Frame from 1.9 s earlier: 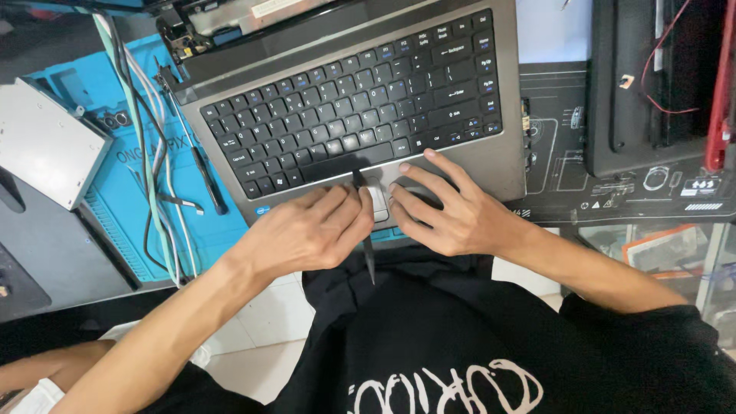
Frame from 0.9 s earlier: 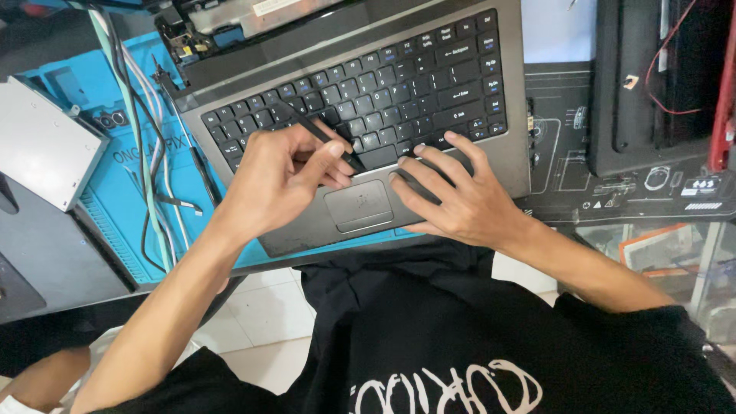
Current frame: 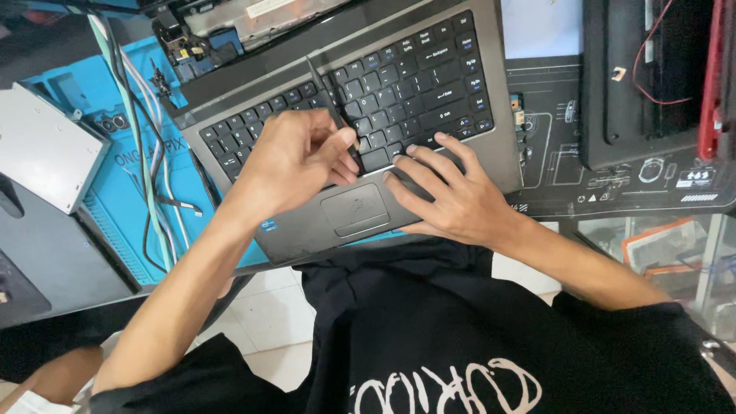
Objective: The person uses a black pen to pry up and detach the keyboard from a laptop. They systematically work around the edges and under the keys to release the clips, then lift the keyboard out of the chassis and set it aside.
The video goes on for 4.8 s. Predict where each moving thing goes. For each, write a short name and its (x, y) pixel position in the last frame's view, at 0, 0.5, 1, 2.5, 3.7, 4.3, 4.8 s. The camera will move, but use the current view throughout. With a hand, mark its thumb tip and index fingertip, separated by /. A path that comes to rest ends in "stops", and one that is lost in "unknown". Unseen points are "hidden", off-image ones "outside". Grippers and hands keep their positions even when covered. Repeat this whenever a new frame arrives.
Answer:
black pen-shaped pry tool: (332, 113) (353, 107) (337, 168) (379, 232) (144, 232) (203, 224) (189, 195)
gray laptop top case with black keyboard: (348, 121) (349, 121) (346, 124) (346, 124) (346, 124) (334, 138) (340, 135)
left hand: (351, 133)/(345, 153) (362, 139)/(346, 157) (354, 179)/(351, 173) (359, 217)/(372, 189) (156, 225)/(156, 201) (206, 218)/(200, 191) (197, 200)/(190, 172)
right hand: (402, 230)/(394, 180) (402, 230)/(393, 180) (402, 230)/(393, 179) (399, 233)/(391, 179) (476, 150)/(516, 82) (490, 117)/(531, 55) (478, 117)/(529, 54)

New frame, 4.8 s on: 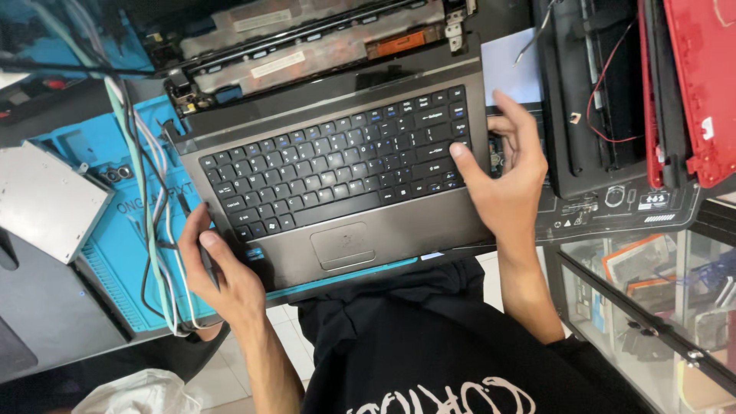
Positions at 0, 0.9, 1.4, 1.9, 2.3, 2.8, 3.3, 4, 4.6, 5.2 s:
black pen-shaped pry tool: (198, 230) (394, 152) (415, 135) (412, 132) (416, 133) (390, 106) (388, 78) (412, 149) (385, 114) (377, 91)
gray laptop top case with black keyboard: (338, 168) (337, 166) (329, 166) (321, 167) (323, 170) (323, 168) (322, 169) (326, 165) stops
left hand: (205, 234)/(199, 209) (389, 158)/(404, 128) (403, 164)/(419, 126) (401, 155)/(421, 115) (412, 145)/(424, 112) (401, 112)/(406, 90) (402, 77)/(408, 69) (402, 159)/(414, 127) (399, 109)/(404, 89) (390, 92)/(397, 81)
right hand: (456, 147)/(493, 94) (439, 92)/(453, 32) (437, 96)/(447, 37) (436, 96)/(444, 34) (437, 103)/(444, 36) (439, 104)/(444, 37) stops

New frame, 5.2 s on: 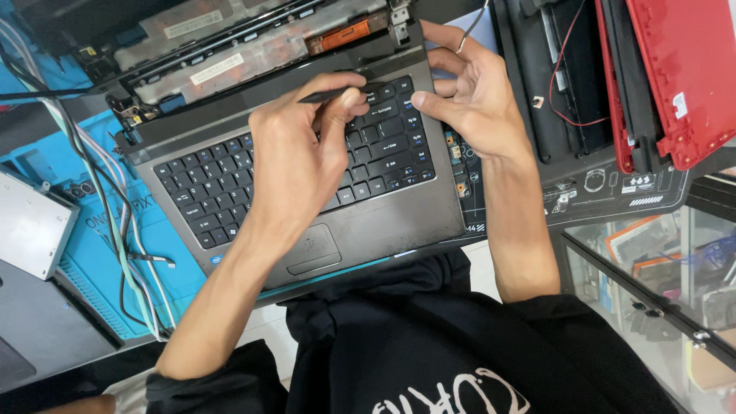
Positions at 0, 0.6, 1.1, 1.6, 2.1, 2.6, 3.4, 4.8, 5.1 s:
black pen-shaped pry tool: (338, 93) (382, 143) (359, 118) (356, 92) (395, 135) (362, 117) (403, 169) (481, 89) (498, 64)
left hand: (351, 94)/(357, 81) (377, 148)/(386, 117) (368, 113)/(373, 94) (363, 94)/(367, 94) (394, 140)/(395, 105) (375, 113)/(380, 88) (390, 174)/(415, 142) (446, 95)/(467, 76) (436, 93)/(449, 80)
right hand: (417, 100)/(417, 29) (418, 101)/(421, 28) (418, 101)/(419, 30) (421, 102)/(421, 31) (417, 98)/(419, 28) (421, 97)/(418, 30) (421, 94)/(421, 27) (476, 36)/(428, 31) (491, 21)/(427, 30)

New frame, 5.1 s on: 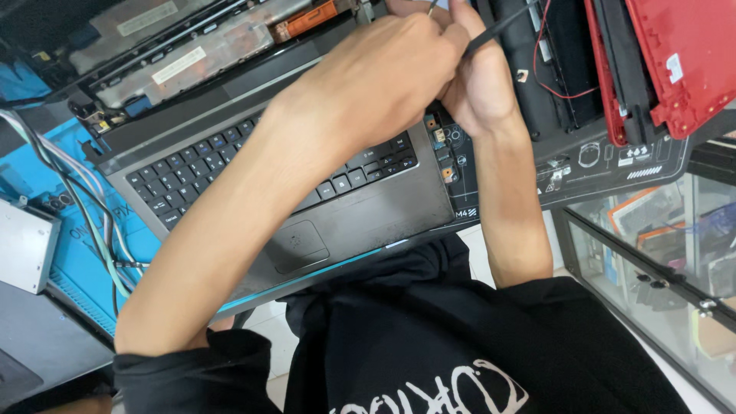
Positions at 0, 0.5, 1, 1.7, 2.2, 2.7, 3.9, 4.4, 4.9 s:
black pen-shaped pry tool: (477, 41) (477, 30) (471, 28) (460, 22) (452, 41) (385, 87) (387, 114) (391, 111) (383, 82)
gray laptop top case with black keyboard: (278, 168) (278, 168) (277, 169) (276, 167) (279, 164) (286, 168) (297, 161) stops
left hand: (413, 77)/(426, 62) (432, 84)/(436, 64) (436, 47)/(439, 23) (451, 41)/(443, 17) (432, 78)/(416, 73) (376, 127)/(385, 112) (410, 124)/(401, 111) (410, 121)/(403, 107) (403, 105)/(396, 94)
right hand: outside/(402, 7) (524, 16)/(434, 7) (392, 147)/(416, 108) (349, 153)/(387, 83) (406, 153)/(434, 123) (412, 146)/(436, 115) unknown

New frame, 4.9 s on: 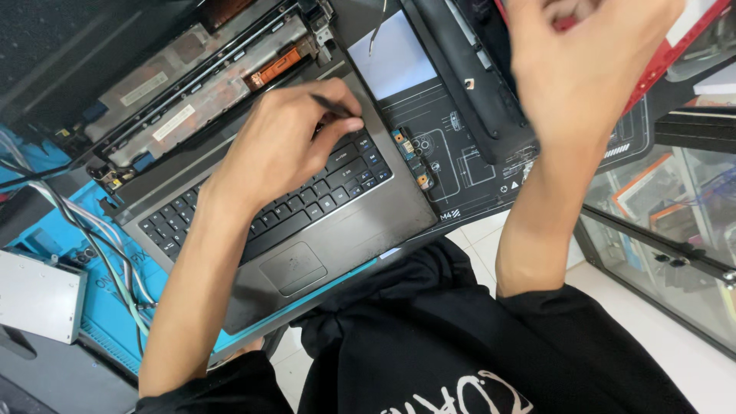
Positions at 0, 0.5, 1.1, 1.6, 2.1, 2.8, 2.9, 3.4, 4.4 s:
black pen-shaped pry tool: (336, 109) (345, 121) (400, 63) (379, 65) (354, 65) (358, 63) (361, 64) (391, 67) (356, 55)
gray laptop top case with black keyboard: (269, 191) (269, 191) (269, 191) (269, 191) (269, 191) (269, 191) (269, 191) (255, 203) (267, 196)
small black speaker with red wire: hidden (419, 18) (389, 53) (390, 51) (391, 39) hidden hidden hidden hidden
left hand: (357, 126)/(350, 118) (347, 136)/(351, 122) (385, 106)/(367, 93) (375, 107)/(360, 99) (367, 112)/(352, 98) (370, 108)/(358, 96) (370, 109)/(357, 97) (370, 115)/(351, 108) (353, 95)/(331, 88)
right hand: outside/(532, 0) (408, 95)/(411, 82) (369, 156)/(387, 138) (395, 117)/(415, 74) (402, 51)/(405, 32) outside/(636, 7) outside/(632, 8) (348, 196)/(369, 156) (356, 190)/(360, 132)

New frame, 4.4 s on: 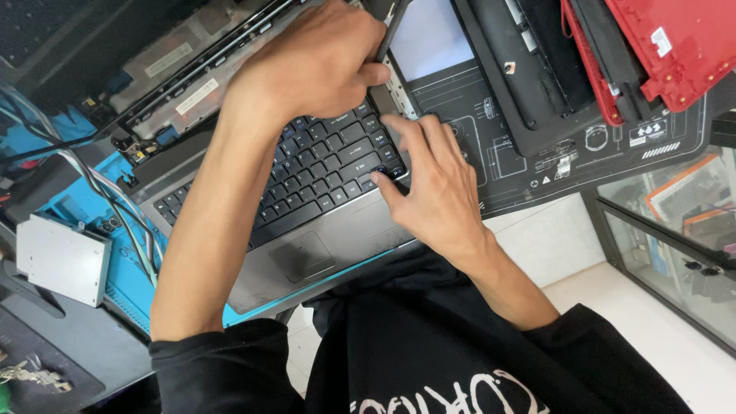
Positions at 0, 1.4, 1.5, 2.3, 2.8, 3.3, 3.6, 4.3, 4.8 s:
black pen-shaped pry tool: (389, 34) (265, 155) (269, 157) (301, 163) (305, 173) (244, 129) (308, 164) (267, 93) (278, 62)
gray laptop top case with black keyboard: (284, 179) (251, 183) (250, 183) (249, 185) (245, 184) (243, 188) (245, 188) stops
left hand: (381, 78)/(359, 69) (287, 140)/(278, 129) (291, 145)/(283, 133) (308, 148)/(299, 127) (303, 163)/(297, 133) (275, 124)/(275, 115) (308, 155)/(302, 120) (293, 98)/(296, 100) (303, 79)/(305, 87)
right hand: (376, 179)/(386, 118) (346, 160)/(371, 110) (346, 160)/(372, 110) (345, 159)/(367, 109) (347, 159)/(367, 108) (347, 160)/(367, 109) (348, 161)/(366, 111) (345, 165)/(365, 115) (344, 165)/(353, 103)

